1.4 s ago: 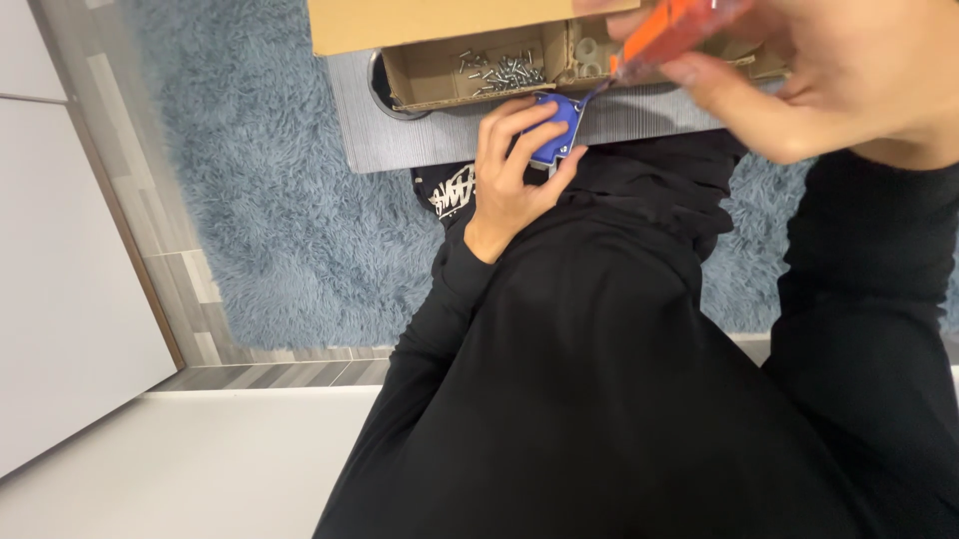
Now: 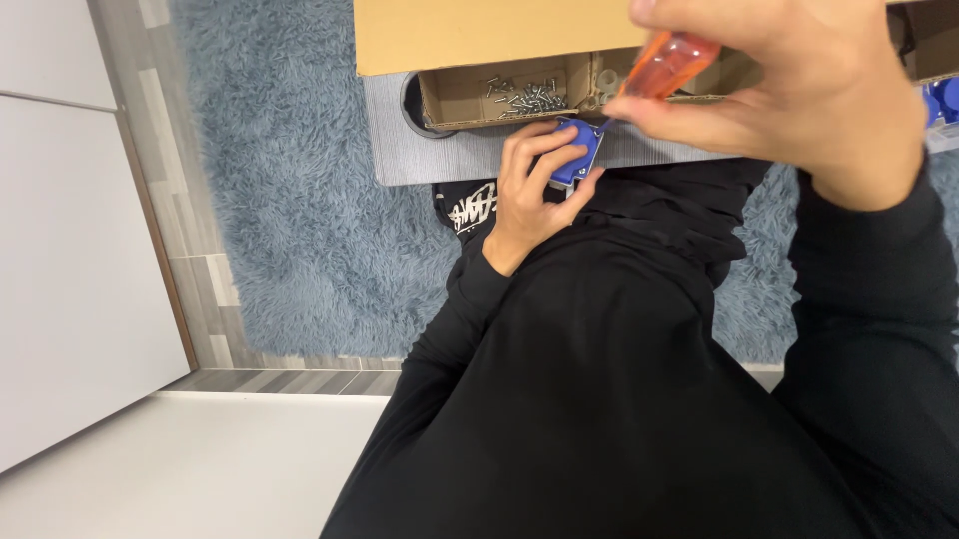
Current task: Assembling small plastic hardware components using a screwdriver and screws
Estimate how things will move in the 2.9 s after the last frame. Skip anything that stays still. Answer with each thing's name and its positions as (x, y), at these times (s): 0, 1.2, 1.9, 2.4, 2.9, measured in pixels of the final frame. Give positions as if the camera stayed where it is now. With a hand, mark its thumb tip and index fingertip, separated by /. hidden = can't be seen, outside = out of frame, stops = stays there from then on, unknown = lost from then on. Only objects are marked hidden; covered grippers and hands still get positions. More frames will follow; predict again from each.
right hand: (612, 98)/(651, 8) (603, 61)/(654, 13) (604, 97)/(636, 15) (674, 88)/(628, 29) (592, 78)/(666, 50)

